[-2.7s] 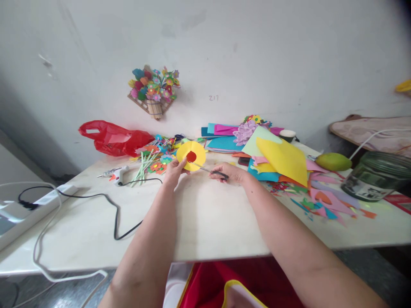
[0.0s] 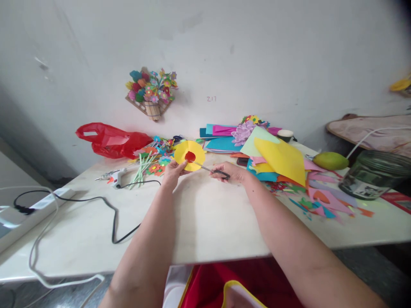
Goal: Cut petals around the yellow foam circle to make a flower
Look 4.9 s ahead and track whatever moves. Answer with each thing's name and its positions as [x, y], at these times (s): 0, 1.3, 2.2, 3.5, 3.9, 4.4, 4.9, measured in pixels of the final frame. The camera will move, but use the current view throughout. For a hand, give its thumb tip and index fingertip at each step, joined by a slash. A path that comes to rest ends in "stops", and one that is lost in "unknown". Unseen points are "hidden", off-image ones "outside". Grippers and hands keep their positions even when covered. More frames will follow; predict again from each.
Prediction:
black-handled scissors: [213, 171] hidden [207, 167] [207, 167] [207, 166] [210, 162] [219, 155]

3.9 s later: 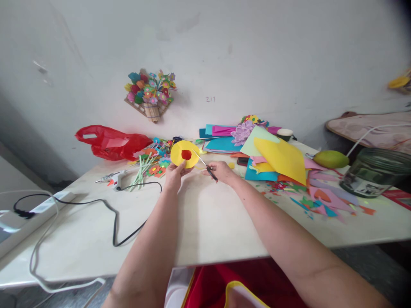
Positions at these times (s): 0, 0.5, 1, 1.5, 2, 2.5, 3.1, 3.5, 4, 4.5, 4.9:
yellow foam circle with red center: [186, 155] [186, 155] [193, 158] [195, 159] [196, 160] [193, 158] [190, 157] [187, 157] stops
black-handled scissors: [207, 167] [210, 162] [219, 156] [217, 156] [216, 156] [218, 156] [221, 156] [217, 158] [219, 166] [216, 172] [213, 173]
left hand: [187, 161]/[186, 160] [188, 162]/[187, 161] [193, 166]/[193, 164] [195, 168]/[195, 164] [196, 167]/[195, 164] [194, 166]/[193, 163] [190, 164]/[190, 161] [188, 165]/[187, 162] [184, 163]/[181, 159] [184, 162]/[185, 162] [185, 162]/[186, 162]
right hand: [201, 173]/[206, 174] [203, 167]/[207, 169] [210, 158]/[214, 155] stops

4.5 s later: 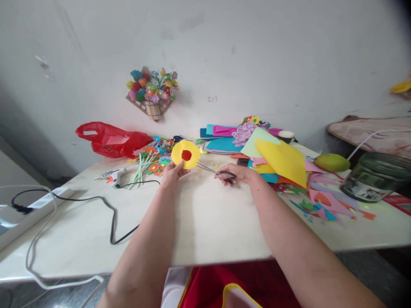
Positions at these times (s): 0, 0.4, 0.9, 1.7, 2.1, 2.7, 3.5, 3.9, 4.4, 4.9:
right hand: [216, 178]/[218, 181] [212, 176]/[214, 180] [208, 176]/[213, 180] stops

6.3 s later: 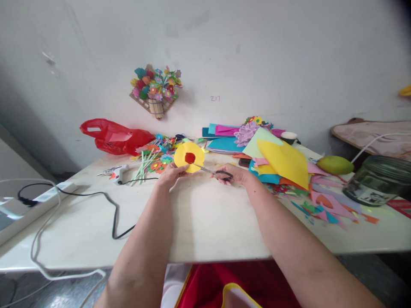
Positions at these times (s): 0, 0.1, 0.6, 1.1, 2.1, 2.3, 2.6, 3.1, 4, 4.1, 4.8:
yellow foam circle with red center: [189, 157] [189, 157] [189, 157] [189, 158] [189, 158] [189, 158] [189, 158] [186, 156] [183, 152] stops
black-handled scissors: [214, 173] [214, 173] [214, 173] [214, 173] [214, 173] [214, 173] [214, 173] [213, 172] [206, 166] stops
left hand: [189, 167]/[190, 164] [189, 167]/[190, 163] [189, 166]/[190, 163] [188, 167]/[190, 163] [187, 163]/[189, 163] [187, 164]/[189, 163] [187, 165]/[189, 163] [186, 162]/[186, 156] stops
right hand: [213, 177]/[212, 180] [213, 177]/[212, 180] [213, 176]/[212, 179] [213, 176]/[212, 179] [214, 178]/[212, 180] [214, 178]/[213, 181] [213, 178]/[213, 181] [212, 175]/[210, 179] [201, 174]/[205, 172] stops

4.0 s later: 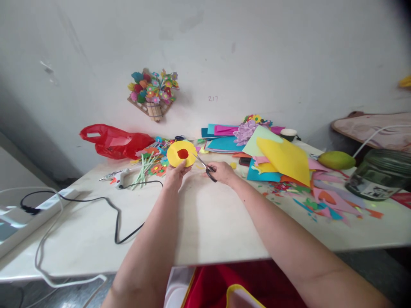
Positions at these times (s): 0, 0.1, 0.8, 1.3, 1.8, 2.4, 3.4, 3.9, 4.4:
yellow foam circle with red center: [182, 154] [182, 154] [183, 155] [184, 155] [184, 155] [184, 155] [186, 155] [192, 158] [191, 158]
black-handled scissors: [206, 167] [206, 167] [206, 167] [206, 167] [206, 167] [207, 167] [213, 159] [213, 157] [217, 155]
left hand: [187, 161]/[182, 154] [187, 161]/[182, 154] [188, 162]/[185, 155] [189, 163]/[185, 156] [188, 163]/[186, 157] [189, 163]/[185, 157] [190, 164]/[188, 158] [194, 167]/[194, 161] [194, 167]/[193, 162]
right hand: [201, 175]/[206, 172] [201, 175]/[206, 172] [201, 175]/[206, 172] [201, 175]/[206, 172] [201, 174]/[206, 172] [201, 174]/[206, 173] [205, 164]/[208, 160] [206, 160]/[208, 155] [211, 161]/[212, 155]

